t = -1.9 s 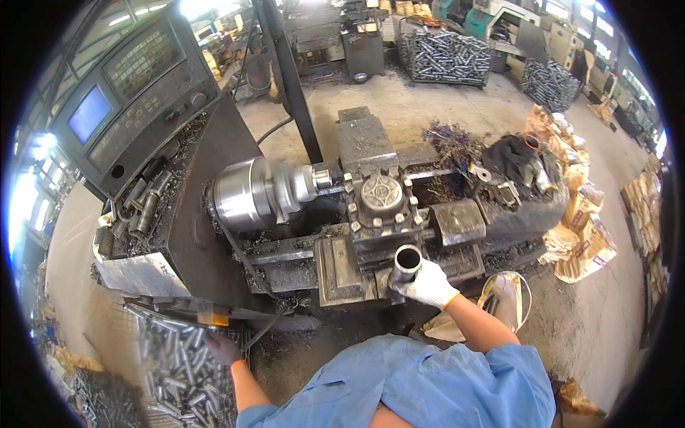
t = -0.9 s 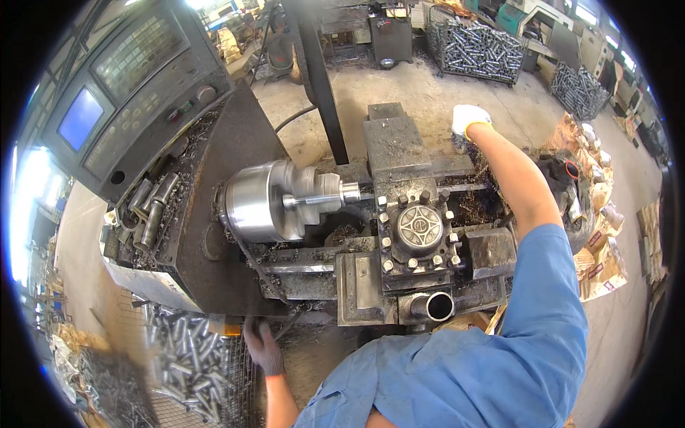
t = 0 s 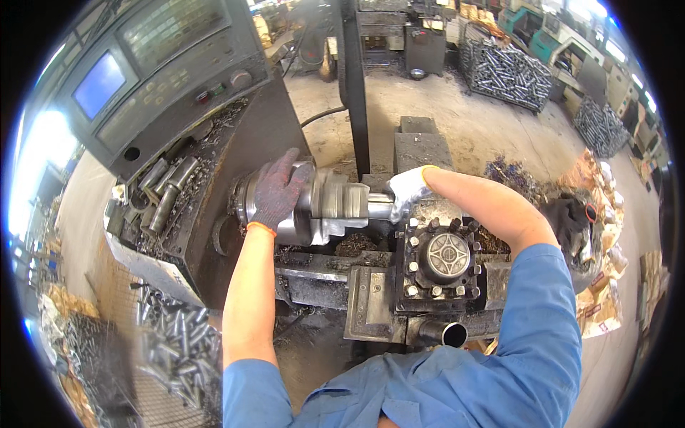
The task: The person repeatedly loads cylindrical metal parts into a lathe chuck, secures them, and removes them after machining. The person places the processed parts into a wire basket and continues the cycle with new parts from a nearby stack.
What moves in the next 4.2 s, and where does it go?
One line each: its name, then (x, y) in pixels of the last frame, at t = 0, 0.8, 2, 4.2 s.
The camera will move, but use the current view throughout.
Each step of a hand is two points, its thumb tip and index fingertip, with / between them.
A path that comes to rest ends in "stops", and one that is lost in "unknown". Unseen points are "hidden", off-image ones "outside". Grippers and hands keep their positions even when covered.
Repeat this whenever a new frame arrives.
flared steel tube: (444, 334) (444, 334) (403, 360) (352, 219)
flared steel tube: (379, 207) (333, 346) hidden hidden
steel half sleeve: hidden (348, 332) (353, 353) hidden
steel half sleeve: hidden (366, 323) (379, 316) hidden
left hand: (309, 171)/(295, 152) (349, 323)/(364, 295) (353, 323)/(374, 327) (216, 327)/(204, 322)
right hand: (394, 228)/(398, 212) (355, 338)/(353, 331) (396, 348)/(398, 323) (396, 284)/(399, 260)

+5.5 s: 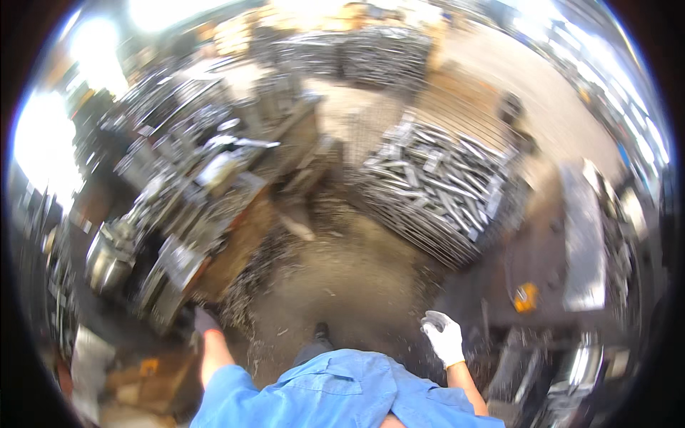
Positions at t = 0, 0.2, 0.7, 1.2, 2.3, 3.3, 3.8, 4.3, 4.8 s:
steel plug gauge: hidden hidden (231, 132) (231, 132) (171, 181) (170, 172) (237, 147) hidden hidden
left hand: (196, 303)/(199, 305) (162, 367)/(168, 375) (160, 349)/(168, 345) (143, 224)/(148, 223) (152, 224)/(144, 225) (144, 224)/(141, 221) (136, 227)/(126, 209) (116, 260)/(98, 250) (116, 257)/(100, 250)
right hand: (424, 324)/(426, 316) (350, 293)/(350, 282) (268, 257)/(267, 250) (241, 211)/(239, 208) (186, 174)/(187, 171) (188, 172)/(189, 170) (247, 142)/(249, 141) (153, 225)/(151, 221) (156, 221)/(147, 217)

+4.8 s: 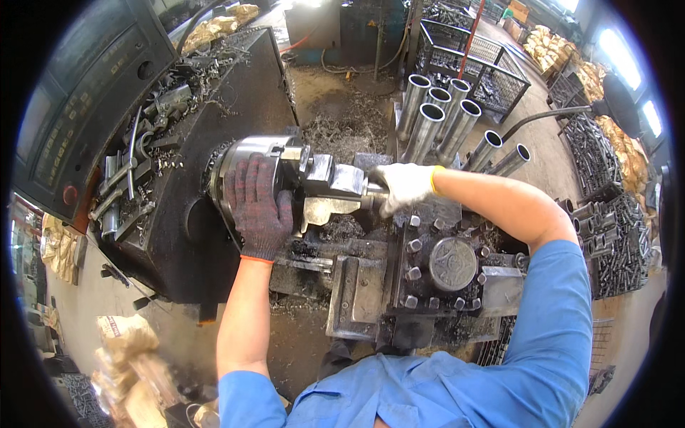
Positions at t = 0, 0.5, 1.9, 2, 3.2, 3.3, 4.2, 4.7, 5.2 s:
flared steel tube: (372, 188) (368, 187) (428, 343) stops
flared steel tube: hidden hidden hidden hidden (292, 307) (298, 307) (380, 189) (380, 192) (374, 192)
steel half sleeve: hidden hidden (318, 322) (317, 322) (284, 312) (288, 310) (376, 195) (377, 199) hidden
steel half sleeve: hidden hidden (357, 315) (357, 315) (358, 307) (359, 308) (379, 183) (377, 186) hidden
left hand: (283, 193)/(265, 161) (282, 193)/(267, 161) (298, 292)/(329, 294) (292, 293)/(327, 291) (277, 281)/(297, 281) (270, 273)/(301, 283) (244, 313)/(250, 306) (191, 319)/(205, 326) (184, 321)/(188, 319)
right hand: (385, 213)/(375, 175) (373, 214)/(385, 205) (404, 342)/(416, 322) (412, 342)/(424, 322) (349, 330)/(366, 301) (354, 320)/(370, 299) (399, 214)/(400, 185) (402, 211)/(406, 196) (450, 203)/(445, 168)

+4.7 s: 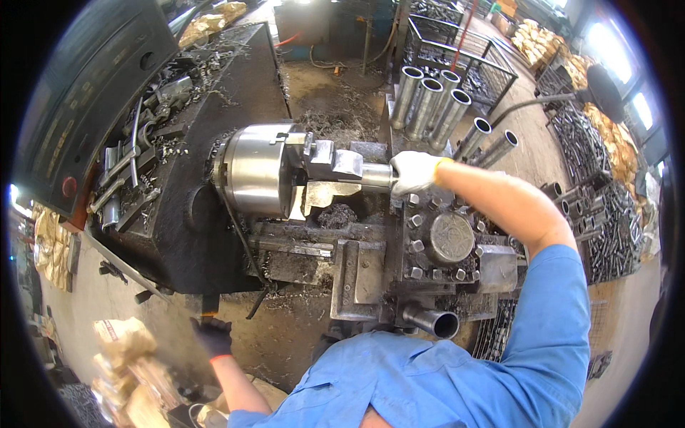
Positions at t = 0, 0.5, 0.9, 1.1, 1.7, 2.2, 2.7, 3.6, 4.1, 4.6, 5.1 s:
flared steel tube: (431, 321) (431, 321) (431, 321) (431, 321) (397, 341) outside outside stops
left hand: (191, 314)/(205, 320) (185, 316)/(189, 314) (111, 161)/(86, 142) (110, 146)/(87, 129) (322, 394)/(315, 384) outside outside outside outside outside outside
right hand: (398, 195)/(401, 181) (445, 182)/(439, 151) (506, 272)/(512, 253) (496, 312)/(504, 291) (392, 331)/(395, 316) outside outside outside outside outside outside

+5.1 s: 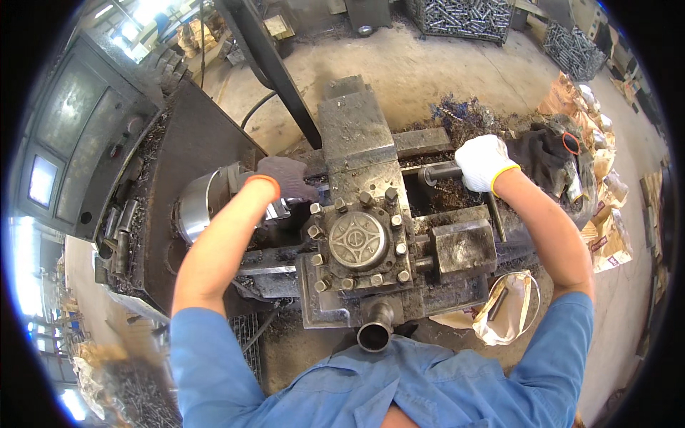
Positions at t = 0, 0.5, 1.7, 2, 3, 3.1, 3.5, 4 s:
flared steel tube: (296, 192) (296, 192) (296, 192) (296, 192) (296, 192) (295, 191) (291, 193) (270, 223)
steel plug gauge: (445, 171) (392, 171) (330, 185) (332, 185) hidden hidden hidden hidden
three-jaw lathe chuck: (211, 203) (211, 203) (211, 203) (211, 203) (225, 210) (223, 211) (218, 216) (215, 216)
left hand: (309, 198)/(300, 177) (297, 145)/(280, 134) (302, 204)/(295, 183) (302, 199)/(297, 181) (226, 222)/(213, 173) (232, 212)/(218, 165) (229, 209)/(201, 183) (244, 236)/(214, 195)
right hand: (475, 175)/(476, 169) (421, 177)/(424, 168) (358, 193)/(354, 179) (361, 192)/(362, 177) (372, 172)/(373, 140) (321, 197)/(315, 161) (318, 209)/(330, 193) (317, 247)/(328, 201)

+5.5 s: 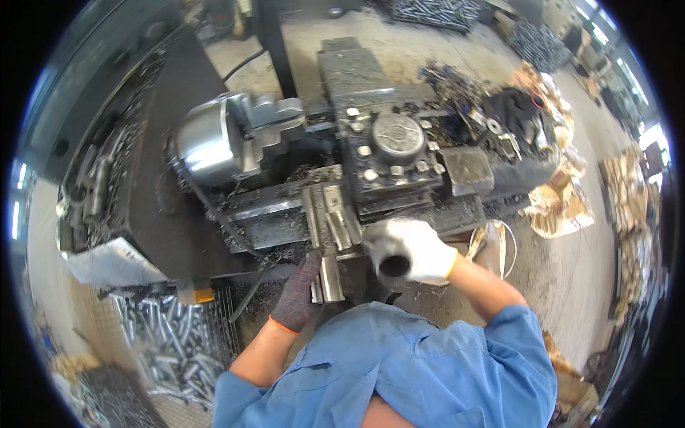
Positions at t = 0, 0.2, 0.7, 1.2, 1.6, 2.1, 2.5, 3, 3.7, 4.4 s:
flared steel tube: (390, 259) (303, 267) (272, 142) (314, 121) (309, 115) (311, 115) (311, 115) hidden hidden hidden
steel half sleeve: (326, 280) (294, 270) (268, 158) (312, 128) hidden hidden hidden hidden hidden hidden
steel half sleeve: (342, 228) (344, 226) (283, 146) (311, 116) hidden hidden hidden hidden hidden hidden
left hand: (315, 251)/(335, 251) (286, 236)/(309, 236) (251, 178)/(241, 149) (214, 302)/(223, 293) (198, 314)/(208, 306) (177, 285)/(155, 283) (147, 75)/(123, 60) (323, 405)/(324, 400) (512, 407)/(507, 406) (449, 418)/(446, 415)
right hand: (376, 271)/(366, 245) (343, 251)/(347, 221) (280, 190)/(289, 140) (333, 135)/(327, 113) (322, 130)/(308, 106) (363, 177)/(356, 148) (378, 260)/(366, 241) (317, 335)/(308, 331) outside outside

